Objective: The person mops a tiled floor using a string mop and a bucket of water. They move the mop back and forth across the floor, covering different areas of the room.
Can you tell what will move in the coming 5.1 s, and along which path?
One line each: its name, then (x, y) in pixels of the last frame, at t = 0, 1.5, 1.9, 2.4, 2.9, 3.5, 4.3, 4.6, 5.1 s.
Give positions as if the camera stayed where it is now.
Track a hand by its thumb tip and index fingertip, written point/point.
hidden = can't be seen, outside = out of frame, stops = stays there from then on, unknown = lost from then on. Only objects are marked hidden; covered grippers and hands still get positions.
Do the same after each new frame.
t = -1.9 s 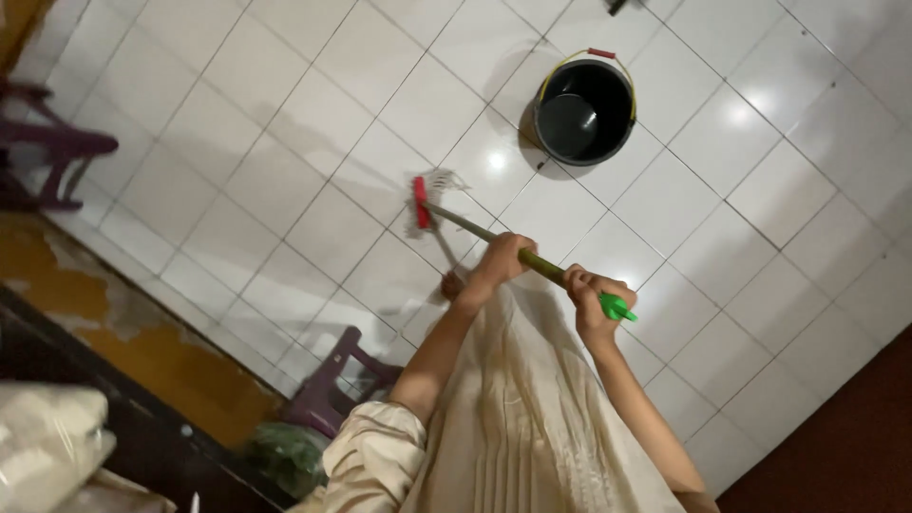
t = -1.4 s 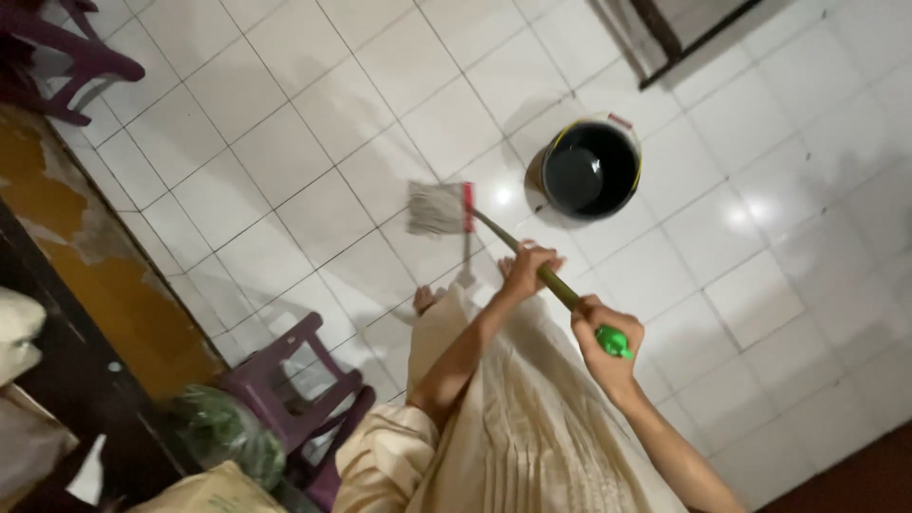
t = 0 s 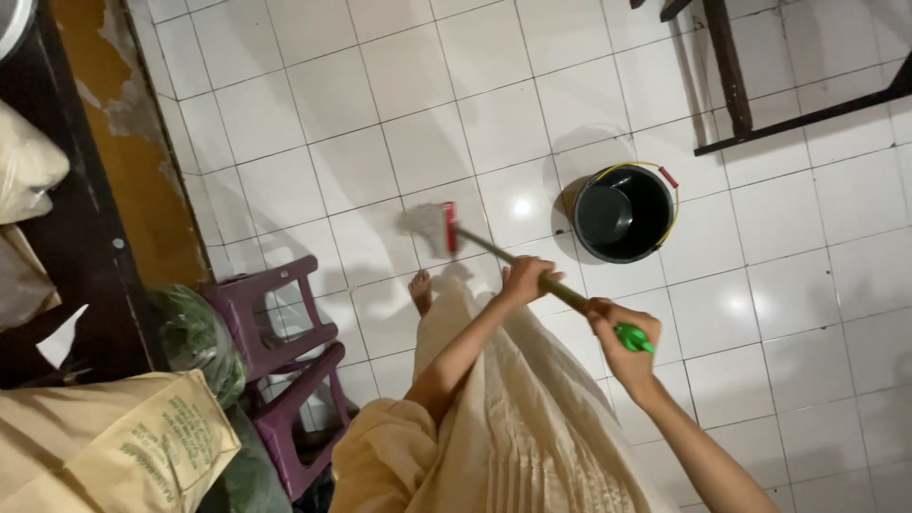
string mop with red head and green handle: (502, 255) (559, 377) (641, 396) (483, 379) (494, 384) (651, 417) (458, 363) (500, 380) (660, 411)
left hand: (564, 277)/(550, 284) (591, 400)/(586, 404) (657, 411)/(637, 412) (508, 389)/(507, 384) (523, 399)/(528, 397) (646, 439)/(626, 432) (467, 382)/(467, 388) (518, 399)/(517, 406) (650, 438)/(636, 435)
right hand: (586, 311)/(596, 342) (616, 483)/outside (658, 497)/outside (517, 476)/(529, 474) (549, 469)/(557, 489) (601, 474)/(611, 499) (490, 452)/(497, 475) (551, 487)/outside (635, 504)/outside

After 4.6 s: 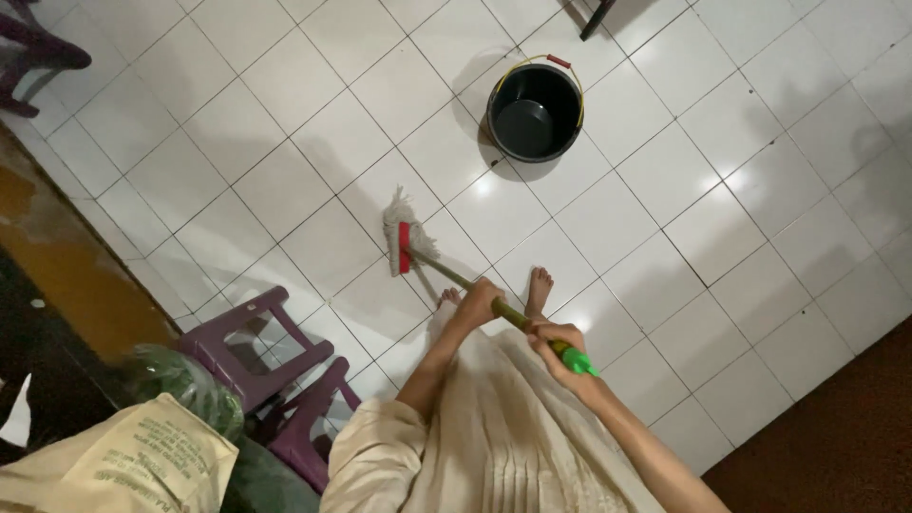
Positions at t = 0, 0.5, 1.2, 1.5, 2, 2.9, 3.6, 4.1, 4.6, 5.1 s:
string mop with red head and green handle: (462, 282) (615, 239) (423, 278) (446, 280) (610, 236) (428, 272) (584, 248) (653, 236) (509, 261) (450, 273)
left hand: (500, 306)/(501, 311) (629, 279)/(615, 283) (455, 305)/(456, 308) (477, 300)/(478, 308) (626, 275)/(612, 274) (465, 280)/(467, 280) (613, 260)/(614, 268) (672, 264)/(657, 262) (538, 280)/(528, 279) (471, 290)/(474, 293)
right hand: (528, 336)/(545, 360) (614, 318)/(635, 341) (467, 326)/(489, 342) (509, 323)/(529, 342) (620, 302)/(641, 321) (474, 298)/(498, 314) (671, 277)/(677, 300) (670, 275)/(686, 295) (531, 299)/(551, 318) (511, 321)/(519, 342)

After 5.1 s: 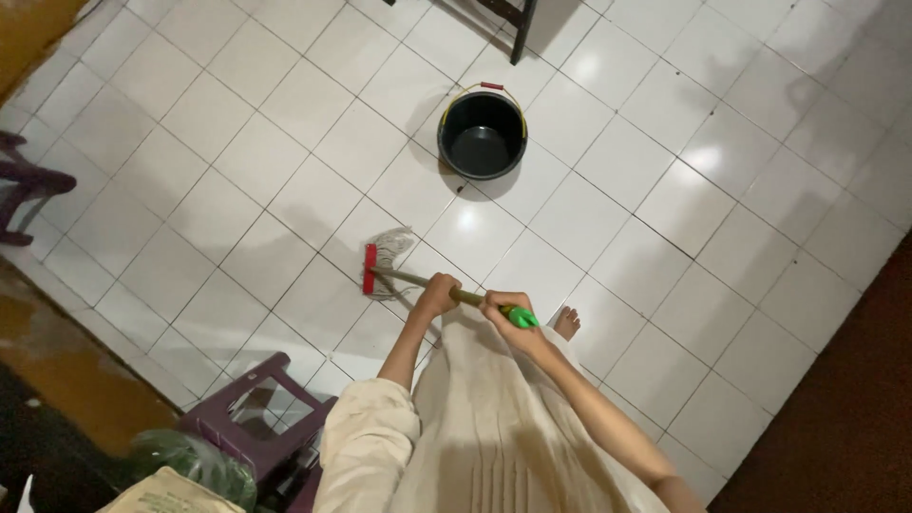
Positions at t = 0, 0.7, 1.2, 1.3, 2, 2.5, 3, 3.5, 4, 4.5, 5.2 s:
string mop with red head and green handle: (423, 282) (698, 293) (636, 272) (587, 261) (578, 238) (730, 192) (639, 193) (607, 181) (665, 117) (598, 193) (683, 111)
left hand: (453, 299)/(456, 302) (691, 337)/(678, 334) (640, 316)/(622, 309) (592, 307)/(577, 300) (603, 279)/(590, 279) (734, 241)/(716, 241) (654, 231)/(649, 234) (621, 211)/(622, 214) (686, 126)/(688, 131) (604, 182)/(608, 179) (712, 85)/(717, 87)
right hand: (482, 307)/(494, 325) (692, 368)/(705, 387) (652, 335)/(667, 355) (614, 323)/(629, 343) (641, 281)/(647, 305) (766, 245)/(786, 266) (720, 210)/(737, 231) (711, 181)/(725, 197) (818, 34)/(836, 51) (682, 114)/(707, 107) outside

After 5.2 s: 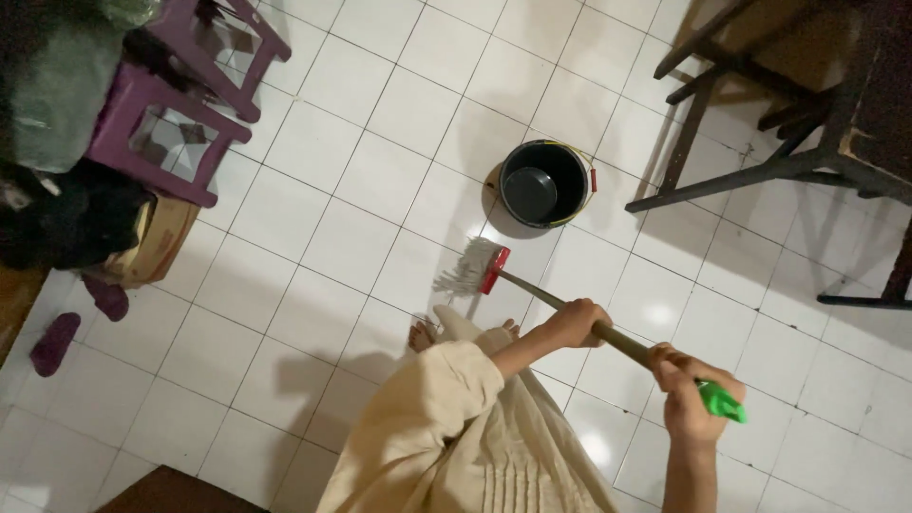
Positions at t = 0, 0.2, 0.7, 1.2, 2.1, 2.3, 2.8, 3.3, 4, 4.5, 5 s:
string mop with red head and green handle: (553, 301) (546, 304) (442, 286) (399, 264) (417, 250) (374, 238) (424, 251) (417, 258) (411, 257) (491, 266) (386, 254)
left hand: (596, 338)/(593, 341) (591, 342)/(593, 341) (477, 315)/(478, 319) (463, 283)/(450, 283) (481, 265)/(477, 265) (439, 239)/(429, 243) (506, 242)/(494, 261) (474, 276)/(477, 262) (490, 255)/(479, 244) (567, 244)/(570, 252) (442, 253)/(437, 261)
right hand: (666, 363)/(680, 397) (663, 365)/(674, 400) (526, 349)/(527, 330) (466, 320)/(458, 297) (503, 291)/(481, 271) (443, 271)/(428, 254) (532, 277)/(498, 260) (515, 289)/(483, 274) (519, 282)/(463, 265) (633, 279)/(595, 256) (454, 307)/(445, 285)

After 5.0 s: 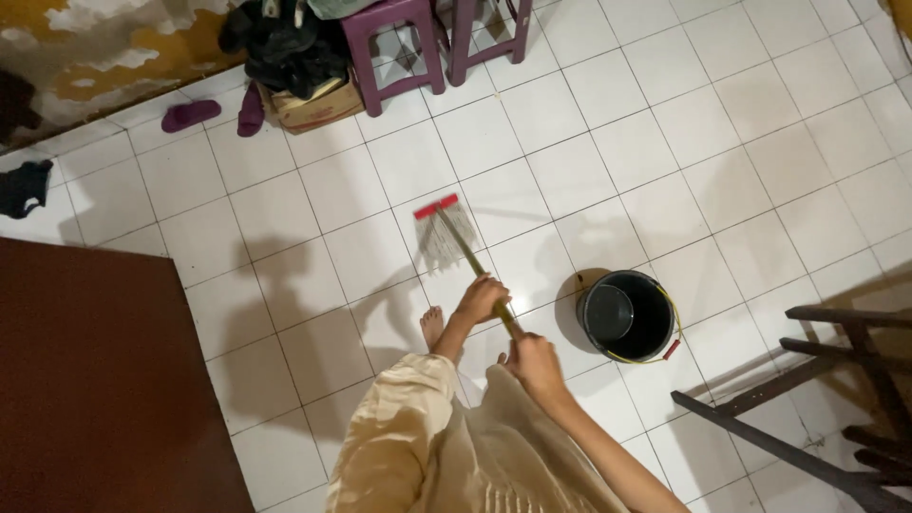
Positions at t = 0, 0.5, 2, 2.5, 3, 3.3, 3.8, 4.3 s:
string mop with red head and green handle: (476, 266) (482, 279) (519, 317) (503, 304) (467, 239) (509, 296) (534, 291) (496, 228)
left hand: (513, 302)/(504, 304) (530, 322)/(516, 326) (576, 372)/(544, 372) (517, 355)/(536, 355) (499, 292)/(499, 272) (549, 347)/(539, 348) (565, 345)/(547, 338) (505, 284)/(501, 276)
right hand: (498, 355)/(504, 331) (545, 382)/(533, 363) (595, 433)/(573, 390) (542, 405)/(535, 361) (488, 334)/(491, 305) (552, 400)/(551, 364) (567, 397)/(564, 349) (490, 313)/(501, 287)

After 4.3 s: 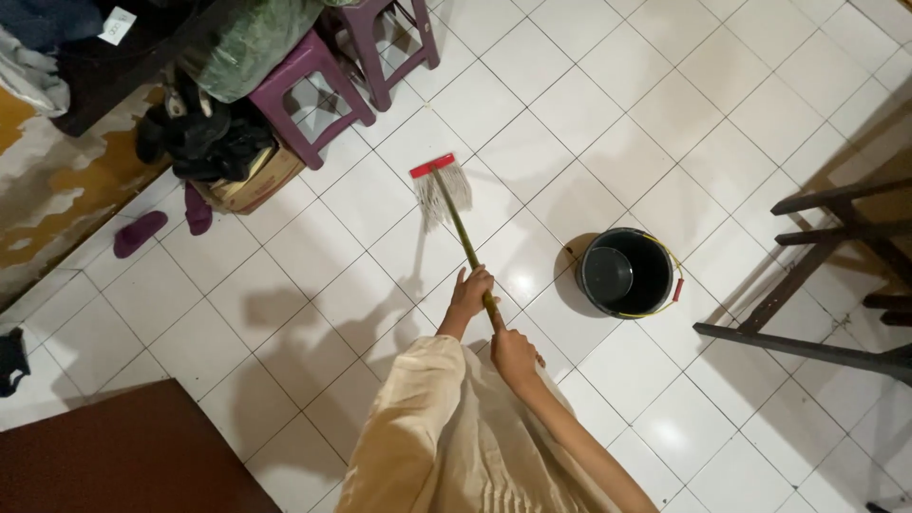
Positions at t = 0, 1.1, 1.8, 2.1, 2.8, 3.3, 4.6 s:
string mop with red head and green handle: (469, 251) (492, 224) (573, 218) (558, 177) (509, 181) (555, 254) (481, 338)
left hand: (498, 297)/(492, 291) (539, 267)/(527, 271) (621, 261)/(624, 264) (591, 220)/(593, 220) (549, 213)/(540, 211) (613, 275)/(612, 279) (532, 366)/(537, 369)
right hand: (493, 340)/(494, 310) (562, 302)/(537, 269) (649, 302)/(645, 274) (627, 242)/(619, 222) (568, 238)/(553, 218) (668, 288)/(634, 269) (571, 407)/(554, 380)

